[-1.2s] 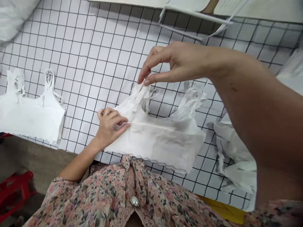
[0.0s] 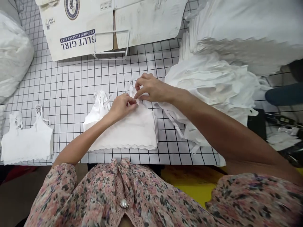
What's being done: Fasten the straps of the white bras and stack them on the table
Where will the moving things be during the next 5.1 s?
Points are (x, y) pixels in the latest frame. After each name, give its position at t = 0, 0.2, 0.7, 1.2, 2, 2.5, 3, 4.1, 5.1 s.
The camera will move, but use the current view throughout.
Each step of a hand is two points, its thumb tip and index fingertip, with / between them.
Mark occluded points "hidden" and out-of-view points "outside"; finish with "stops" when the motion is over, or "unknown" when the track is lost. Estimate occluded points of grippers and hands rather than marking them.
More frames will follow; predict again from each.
white bra with thin straps: (124, 127) (124, 128) (122, 128) (121, 130) (119, 134) (120, 136) (118, 133) (122, 135) (121, 130)
flattened Blue Girl cardboard box: (113, 22) (113, 22) (113, 22) (113, 22) (113, 22) (113, 22) outside (115, 8) (115, 8)
white wire stand: (111, 45) (111, 45) (111, 45) (111, 45) (111, 45) (111, 45) (111, 45) (111, 45) (113, 53)
left hand: (135, 105)/(135, 106) (138, 104)/(137, 106) (135, 104)/(137, 107) (154, 115)/(155, 125) (147, 116)/(150, 117) (149, 133)/(142, 130) (146, 137)/(138, 134) (131, 110)/(127, 110) (117, 62)/(120, 66)
right hand: (138, 97)/(136, 99) (138, 96)/(139, 99) (176, 98)/(181, 94) (166, 118)/(167, 124) (139, 128)/(144, 132) (144, 118)/(147, 125) outside (137, 111)/(141, 113) (128, 116)/(127, 119)

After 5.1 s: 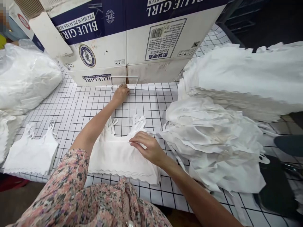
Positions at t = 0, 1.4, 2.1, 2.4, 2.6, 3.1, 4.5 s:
white wire stand: (125, 85) (122, 93) stops
left hand: (127, 92)/(129, 95) (126, 123)/(128, 123) (130, 147)/(128, 147) (131, 148)/(132, 151) (132, 149)/(132, 152) (133, 150)/(133, 153) (121, 155)/(123, 146)
right hand: (131, 141)/(130, 144) (142, 134)/(144, 134) (135, 143)/(136, 146) (133, 149)/(133, 151) (133, 150)/(131, 152) (134, 149)/(135, 154) (145, 142)/(147, 140)

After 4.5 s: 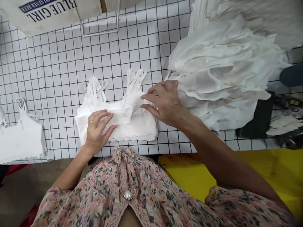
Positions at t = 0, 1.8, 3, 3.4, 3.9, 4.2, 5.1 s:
white bra with thin straps: hidden hidden (122, 13) (126, 5) hidden hidden hidden

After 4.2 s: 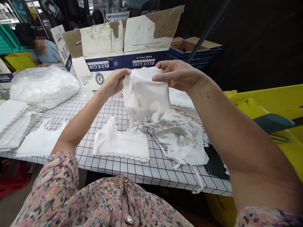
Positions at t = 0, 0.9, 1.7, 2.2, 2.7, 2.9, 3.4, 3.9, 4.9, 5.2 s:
white bra with thin straps: (147, 93) (124, 90) (133, 76) (129, 115) (126, 140) (126, 142) (127, 145) (129, 153) (129, 152) (125, 144)
left hand: (132, 71)/(130, 75) (108, 62)/(105, 69) (99, 77)/(97, 72) (108, 111)/(105, 109) (99, 145)/(103, 144) (97, 149)/(102, 149) (114, 152)/(112, 137) (103, 115)/(104, 112) (108, 112)/(108, 110) (109, 108)/(107, 106)
right hand: (149, 83)/(152, 77) (143, 97)/(145, 95) unknown

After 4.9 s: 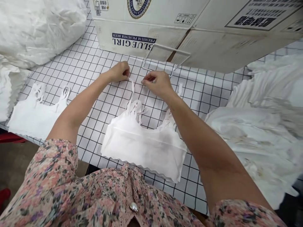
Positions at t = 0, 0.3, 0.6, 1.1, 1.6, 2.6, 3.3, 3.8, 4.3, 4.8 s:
white bra with thin straps: (143, 146) (146, 148) (148, 157) (148, 160) (142, 159) (141, 154) (145, 150) stops
left hand: (126, 81)/(126, 79) (133, 79)/(130, 75) (133, 95)/(126, 89) (125, 119)/(124, 115) (115, 106)/(119, 103) (129, 102)/(131, 97) (132, 136)/(130, 134) (135, 136)/(132, 137) (136, 135)/(132, 138) (137, 137)/(133, 139)
right hand: (142, 81)/(143, 82) (133, 76)/(133, 82) (128, 101)/(133, 97) (141, 110)/(147, 110) (138, 72)/(148, 73) (158, 80)/(155, 80) (136, 133)/(136, 135) (137, 135)/(137, 137) (133, 138)/(135, 138) (134, 137)/(136, 138)

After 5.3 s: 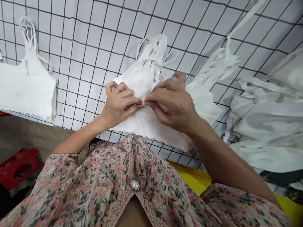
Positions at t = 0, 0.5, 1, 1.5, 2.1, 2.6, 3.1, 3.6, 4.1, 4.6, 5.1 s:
white bra with thin straps: (156, 120) (159, 119) (158, 118) (157, 118) (160, 115) (157, 116) (183, 127) (154, 115) (149, 116) stops
left hand: (144, 102)/(139, 104) (143, 102)/(139, 103) (135, 97)/(129, 98) (131, 122)/(132, 97) (144, 112)/(169, 104) outside/(234, 1) (291, 64)/(242, 70) (167, 104)/(167, 97) (172, 107)/(169, 109) stops
right hand: (148, 100)/(147, 104) (150, 90)/(151, 88) (140, 41)/(143, 40) (147, 127)/(167, 106) (264, 20)/(242, 34) outside (262, 68)/(266, 31) (212, 98)/(208, 101) (185, 109)/(181, 109) (184, 110)/(184, 112) (184, 111)/(186, 112)

